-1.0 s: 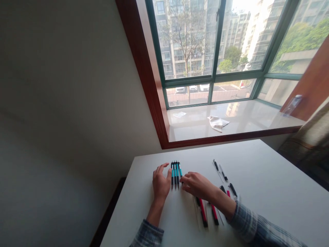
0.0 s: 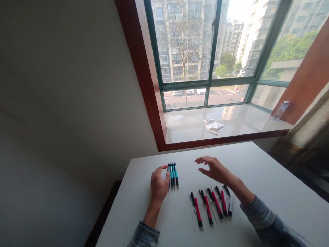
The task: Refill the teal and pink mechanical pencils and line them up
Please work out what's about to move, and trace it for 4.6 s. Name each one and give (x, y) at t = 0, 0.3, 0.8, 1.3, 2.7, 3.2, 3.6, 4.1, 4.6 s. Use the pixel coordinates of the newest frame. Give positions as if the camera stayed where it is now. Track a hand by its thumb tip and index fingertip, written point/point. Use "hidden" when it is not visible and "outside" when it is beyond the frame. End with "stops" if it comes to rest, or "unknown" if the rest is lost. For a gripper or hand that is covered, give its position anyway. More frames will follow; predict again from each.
black pencil grip section: (212, 166) (212, 166) (212, 166) (212, 166) (184, 176) (184, 178) (186, 180) stops
small metal pencil tip: (209, 161) (209, 161) (209, 161) (209, 161) (209, 160) (195, 170) (191, 177) stops
left hand: (167, 172)/(168, 167) (172, 171)/(173, 167) (175, 171)/(177, 168) (176, 171)/(177, 168) (186, 177)/(185, 177) (186, 178)/(186, 176) (188, 180)/(189, 178) stops
right hand: (200, 169)/(195, 163) (219, 165)/(216, 155) (219, 170)/(213, 157) (215, 169)/(210, 157) (209, 158)/(210, 157) (196, 169)/(194, 168) (192, 177)/(191, 175) (193, 174)/(193, 179) (192, 179)/(192, 179)

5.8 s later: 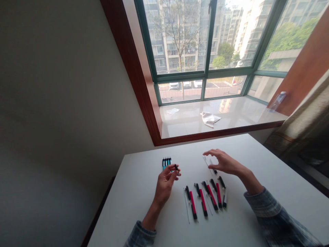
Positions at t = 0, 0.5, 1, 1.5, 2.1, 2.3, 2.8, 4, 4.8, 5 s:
black pencil grip section: (176, 167) (175, 165) (177, 166) (174, 167) (176, 170) (179, 171) (180, 174) (177, 172) (175, 175) (175, 176)
white pencil barrel with black cap: (213, 167) (213, 167) (182, 179) (179, 178) (178, 181) (178, 182) (177, 184) (177, 182) (179, 179) (178, 179)
thin pencil lead tube: (208, 165) (208, 165) (208, 165) (208, 165) (208, 165) hidden hidden (183, 159) (172, 175) (175, 178)
small metal pencil tip: (179, 168) (174, 161) (176, 162) (173, 163) hidden hidden hidden hidden hidden hidden
left hand: (178, 170)/(179, 166) (179, 170)/(177, 166) (180, 172)/(179, 168) (179, 172)/(177, 168) (181, 175)/(179, 171) (183, 176)/(181, 173) (184, 178)/(183, 174) (181, 176)/(180, 173) (180, 178)/(179, 176) (181, 178)/(178, 176)
right hand: (209, 166)/(203, 155) (216, 172)/(209, 159) (186, 189)/(178, 164) (202, 164)/(201, 163) (200, 160)/(199, 160) (192, 163)/(190, 163) (182, 176)/(179, 166) (186, 159)/(186, 158) (207, 157)/(203, 157) (205, 159)/(204, 161)

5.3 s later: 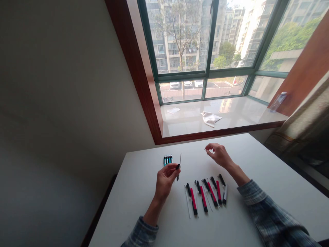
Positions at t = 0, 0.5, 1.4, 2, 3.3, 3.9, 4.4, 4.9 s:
black pencil grip section: (178, 167) (184, 170) (186, 170) (199, 156) (191, 168) (189, 170) stops
white pencil barrel with black cap: (178, 176) (174, 175) (175, 175) (170, 169) (177, 173) stops
thin pencil lead tube: (180, 159) (190, 164) (188, 167) (183, 162) (185, 170) hidden hidden hidden
left hand: (181, 170)/(179, 166) (184, 172)/(185, 169) (186, 172)/(187, 168) (175, 168)/(177, 166) (183, 173)/(186, 170) stops
right hand: (207, 151)/(205, 150) (197, 158)/(197, 156) (188, 176)/(186, 168) (197, 158)/(193, 154) (190, 170)/(189, 168) (190, 170)/(190, 172) (190, 171)/(189, 170) (190, 170)/(191, 171)

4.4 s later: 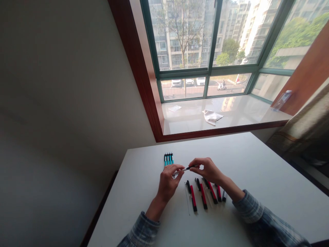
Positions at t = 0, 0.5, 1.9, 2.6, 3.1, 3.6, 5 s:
black pencil grip section: (189, 167) (189, 168) (191, 169) (189, 170) (188, 169) (189, 162) (180, 179)
white pencil barrel with black cap: (178, 172) (180, 172) (180, 171) (180, 172) (180, 172) (179, 162) (173, 170)
left hand: (183, 172)/(185, 169) (183, 171)/(185, 169) (184, 172)/(185, 166) (184, 172)/(185, 166) (183, 171)/(184, 164) (162, 159)/(165, 154) (168, 162)/(167, 157)
right hand: (190, 169)/(189, 168) (190, 168)/(191, 170) (189, 172)/(192, 171) (189, 169)/(193, 172) (190, 167)/(194, 170) (191, 164)/(195, 167) (181, 176)/(177, 178)

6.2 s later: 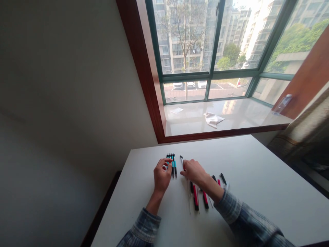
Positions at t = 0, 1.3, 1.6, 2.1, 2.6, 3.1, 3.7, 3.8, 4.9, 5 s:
black pencil grip section: (184, 168) (177, 171) stops
white pencil barrel with black cap: (182, 161) (176, 160) stops
black pencil grip section: (192, 187) (192, 187) (192, 187) (192, 187) (192, 187) (191, 186) (185, 177) (186, 178) (173, 168) (174, 168)
left hand: (171, 163)/(174, 161) (166, 165)/(167, 157) (166, 165)/(167, 158) (168, 164)/(170, 158) (169, 165)/(171, 159) (173, 165)/(176, 162) (188, 178)/(189, 173) (188, 180)/(189, 176) (175, 169)/(174, 166) (176, 170)/(175, 167)
right hand: (183, 172)/(184, 169) (178, 166)/(177, 161) (178, 165)/(176, 159) (194, 196)/(185, 179) (192, 192)/(186, 181) (190, 195)/(186, 181) (186, 183)/(182, 175) (186, 186)/(182, 176) (208, 172)/(207, 173) (207, 173)/(206, 175)

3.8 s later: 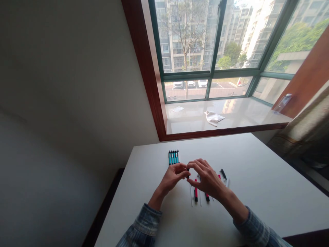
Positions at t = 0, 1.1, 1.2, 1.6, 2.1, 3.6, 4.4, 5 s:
black pencil grip section: (188, 172) (175, 163) (176, 163) (180, 165) (183, 166) (178, 164) (178, 164) (183, 166)
small metal pencil tip: hidden (208, 170) (207, 169) (202, 157) (190, 161) (198, 163) (201, 163) (188, 164)
left hand: (191, 173)/(191, 170) (177, 164)/(176, 161) (178, 165)/(177, 162) (181, 167)/(181, 164) (184, 167)/(185, 164) (179, 165)/(180, 162) (179, 165)/(180, 162) (184, 167)/(186, 165)
right hand: (189, 179)/(185, 169) (209, 167)/(208, 168) (208, 168)/(207, 169) (201, 158)/(201, 159) (190, 162)/(190, 161) (199, 155)/(197, 156) (201, 163)/(200, 165) (189, 165)/(187, 164)

